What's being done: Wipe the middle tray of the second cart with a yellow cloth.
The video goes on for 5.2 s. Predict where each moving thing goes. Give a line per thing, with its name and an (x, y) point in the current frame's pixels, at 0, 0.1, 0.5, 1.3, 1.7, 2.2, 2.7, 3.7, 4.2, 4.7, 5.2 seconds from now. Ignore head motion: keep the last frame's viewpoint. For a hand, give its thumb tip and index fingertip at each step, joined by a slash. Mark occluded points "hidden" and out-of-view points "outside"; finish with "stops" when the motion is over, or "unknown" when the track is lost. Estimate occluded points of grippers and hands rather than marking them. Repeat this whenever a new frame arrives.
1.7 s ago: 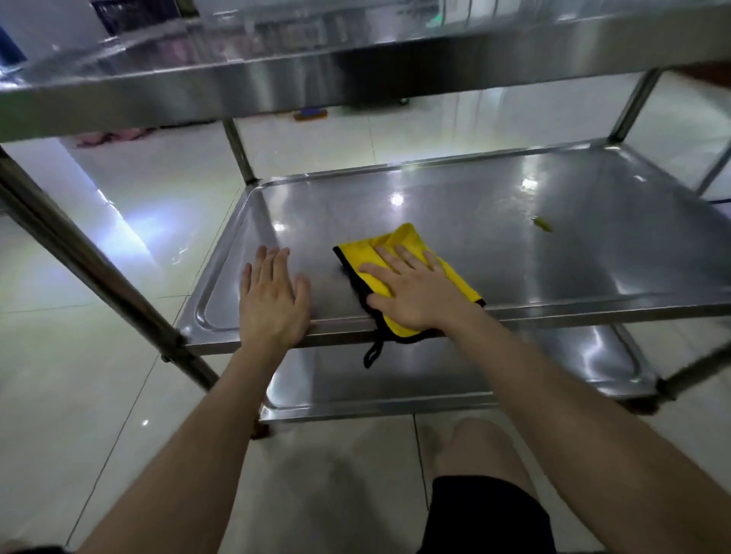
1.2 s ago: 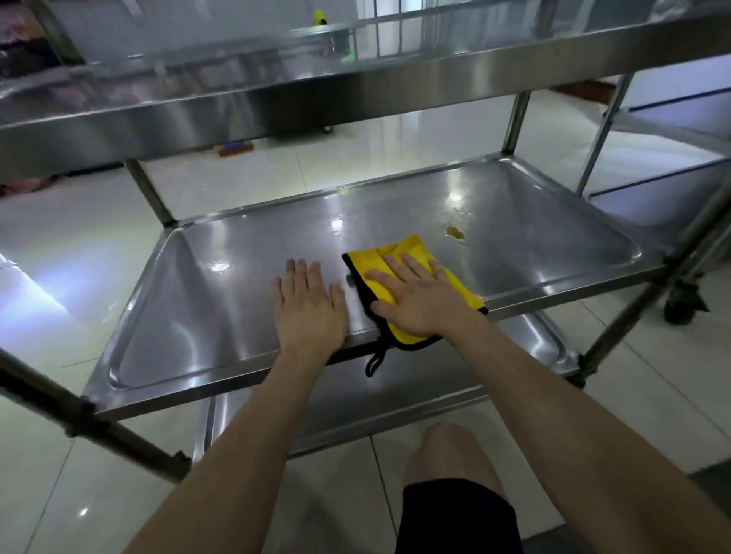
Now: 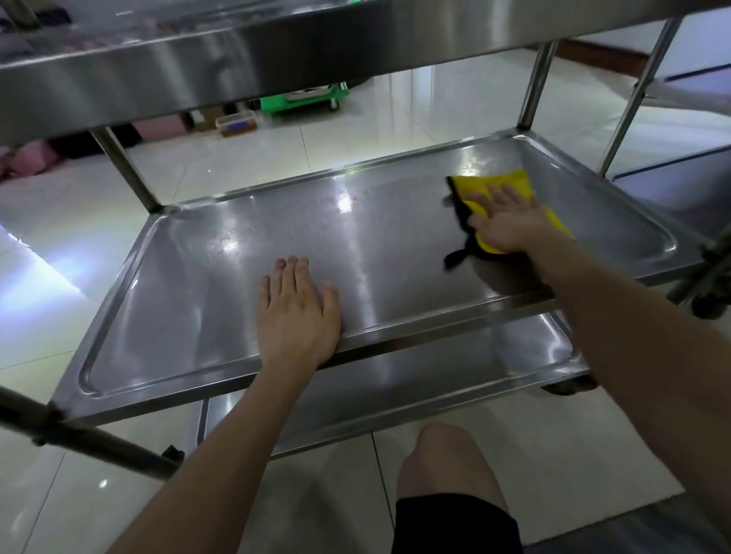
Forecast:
yellow cloth with black trim: (505, 214) (520, 214) (405, 271) (623, 223) (402, 220) (554, 197) (528, 242) (448, 285) (316, 320) (318, 321) (202, 323)
left hand: (321, 283)/(300, 260) (327, 283)/(306, 261) (322, 286)/(301, 264) (365, 279)/(338, 260) (352, 281)/(327, 262) (358, 282)/(332, 257) (357, 283)/(327, 262) (259, 290)/(251, 269) (237, 307)/(239, 295) outside outside
right hand: (472, 216)/(474, 194) (482, 216)/(486, 196) (371, 287)/(363, 255) (578, 219)/(587, 196) (376, 235)/(364, 216) (514, 196)/(518, 177) (507, 253)/(489, 224) (415, 274)/(415, 240) (269, 323)/(276, 284) (269, 326)/(273, 286) (140, 339)/(152, 305)

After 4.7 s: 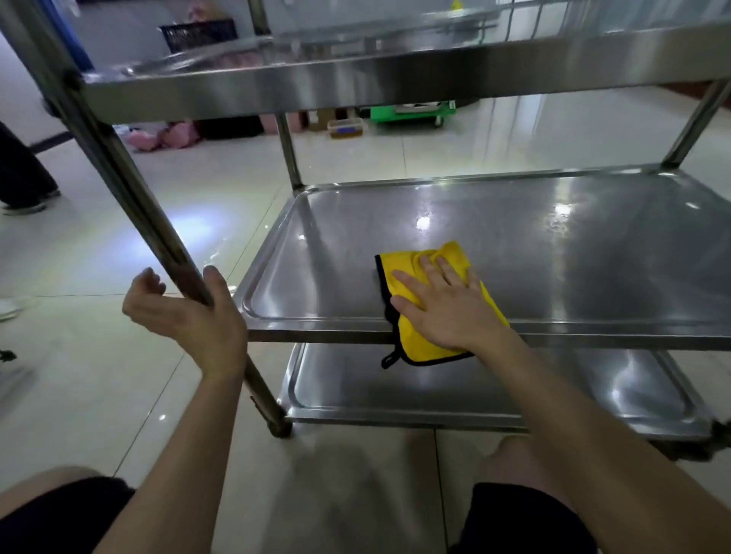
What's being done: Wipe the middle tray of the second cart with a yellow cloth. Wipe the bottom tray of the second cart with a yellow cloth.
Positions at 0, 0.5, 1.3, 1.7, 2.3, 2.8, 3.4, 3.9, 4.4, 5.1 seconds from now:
yellow cloth with black trim: (435, 303) (331, 283) (289, 319) (291, 330) (282, 353) (327, 439) (347, 394) (345, 392) (347, 386) (325, 368)
left hand: (205, 274)/(162, 275) (196, 267)/(191, 279) (202, 270)/(192, 280) (204, 333)/(196, 337) (272, 354)/(271, 332) (315, 436)/(300, 431) (323, 401)/(316, 384) (278, 380)/(257, 380) (267, 365)/(263, 382) (264, 366)/(259, 374)
right hand: (396, 295)/(398, 264) (288, 284)/(294, 260) (231, 328)/(247, 295) (256, 353)/(260, 312) (301, 349)/(309, 340) (367, 426)/(359, 423) (364, 405)/(373, 373) (325, 409)/(338, 376) (313, 386)/(329, 359) (299, 371)/(311, 344)

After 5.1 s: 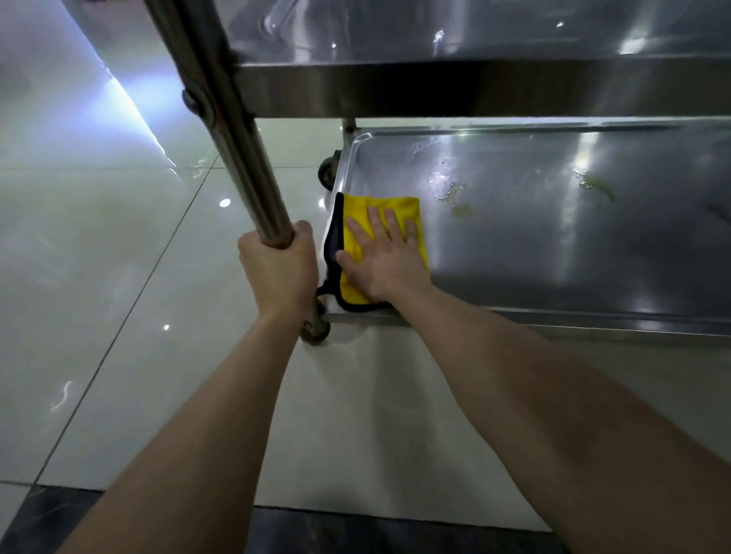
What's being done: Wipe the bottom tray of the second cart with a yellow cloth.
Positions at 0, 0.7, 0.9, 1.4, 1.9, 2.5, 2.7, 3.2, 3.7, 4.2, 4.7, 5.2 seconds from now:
yellow cloth with black trim: (378, 250) (479, 235) (376, 243) (533, 257) (407, 230) (458, 263) (548, 273) (554, 273) (637, 273) outside (669, 252) outside
left hand: (300, 225)/(290, 240) (299, 229)/(289, 243) (300, 230)/(291, 245) (302, 229)/(293, 240) (303, 227)/(299, 242) (302, 223)/(300, 248) (300, 205)/(295, 239) (473, 280)/(470, 251) (514, 254)/(497, 246) (673, 354)/(608, 278) (659, 352)/(603, 268) (682, 353)/(611, 269)
right hand: (342, 251)/(356, 217) (433, 231)/(454, 201) (331, 242)/(352, 208) (501, 254)/(511, 220) (363, 230)/(381, 199) (432, 269)/(427, 230) (519, 275)/(518, 233) (520, 276)/(517, 233) (609, 273)/(606, 232) (711, 273)/(707, 236) (652, 256)/(638, 220) (706, 245)/(706, 216)

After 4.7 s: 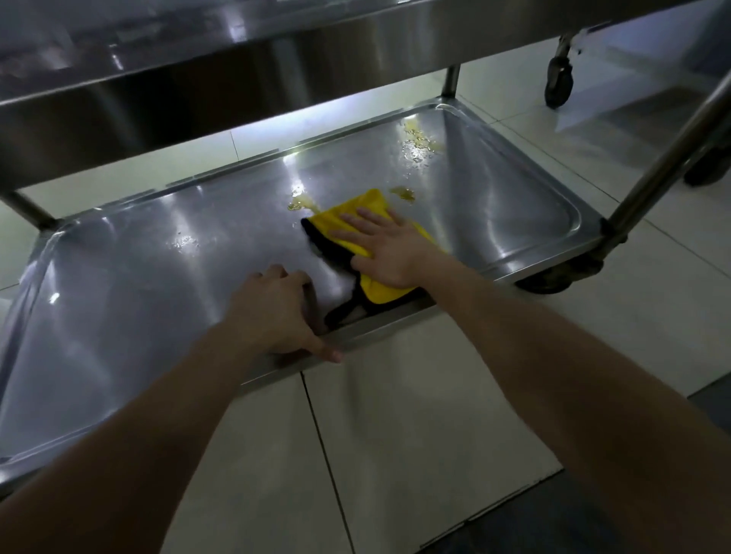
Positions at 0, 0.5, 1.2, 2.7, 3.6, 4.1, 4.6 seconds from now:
yellow cloth with black trim: (370, 247) (432, 226) (530, 205) (357, 250) (251, 303) (257, 335) (164, 302)
left hand: (350, 363)/(312, 287) (355, 360)/(317, 286) (360, 359)/(323, 285) (354, 369)/(313, 291) (235, 403)/(193, 337) (99, 445)/(26, 383) (106, 449)/(35, 391)
right hand: (355, 256)/(336, 226) (396, 229)/(396, 200) (504, 204)/(498, 177) (327, 260)/(316, 228) (220, 321)/(205, 286) (230, 354)/(199, 317) (119, 324)/(115, 288)

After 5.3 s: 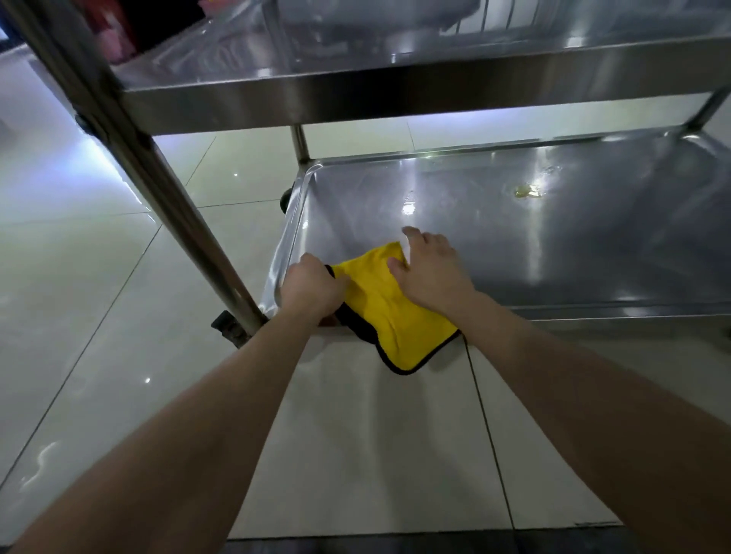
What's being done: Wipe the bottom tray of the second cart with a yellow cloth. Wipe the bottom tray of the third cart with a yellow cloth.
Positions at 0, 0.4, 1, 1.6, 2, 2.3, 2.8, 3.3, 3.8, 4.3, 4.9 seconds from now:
yellow cloth with black trim: (391, 305) (378, 313) (27, 382) hidden hidden hidden outside outside outside outside outside
left hand: (340, 278)/(322, 279) (323, 337)/(315, 319) outside unknown
right hand: (395, 259)/(409, 234) (381, 273)/(386, 265) (110, 328)/(99, 324) unknown

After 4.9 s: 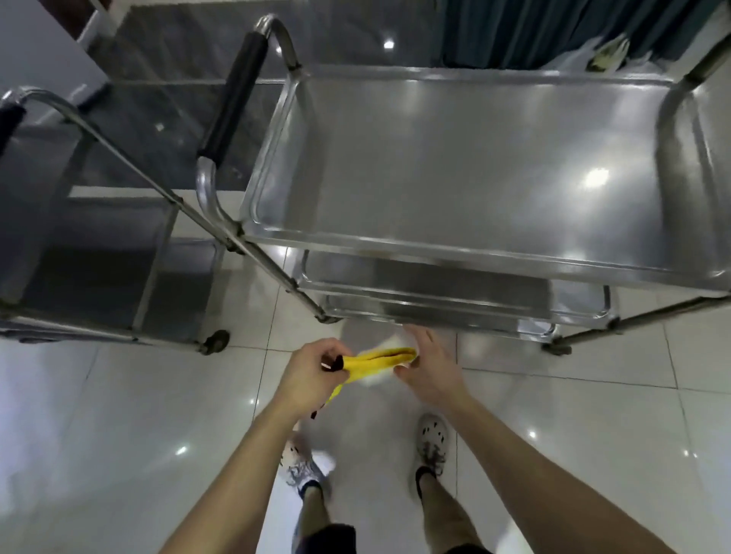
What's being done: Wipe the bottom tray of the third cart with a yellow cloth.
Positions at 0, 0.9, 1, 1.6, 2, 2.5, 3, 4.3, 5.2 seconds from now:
yellow cloth with black trim: (365, 366) (358, 335) (362, 331) (366, 307) (370, 303) (360, 325) (343, 277) (311, 320) (396, 322)
left hand: (338, 377)/(349, 364) (343, 323)/(338, 316) (346, 317)/(342, 310) (346, 300)/(344, 293) (321, 292)/(316, 291) (305, 318)/(305, 327) (292, 314)/(291, 326) (257, 313)/(262, 320) (334, 347)/(321, 321)
right hand: (397, 369)/(402, 330) (378, 330)/(381, 323) (379, 325)/(383, 318) (372, 300)/(383, 289) (357, 303)/(363, 287) (346, 329)/(350, 312) (323, 280)/(331, 263) (296, 320)/(302, 300) (383, 317)/(392, 299)

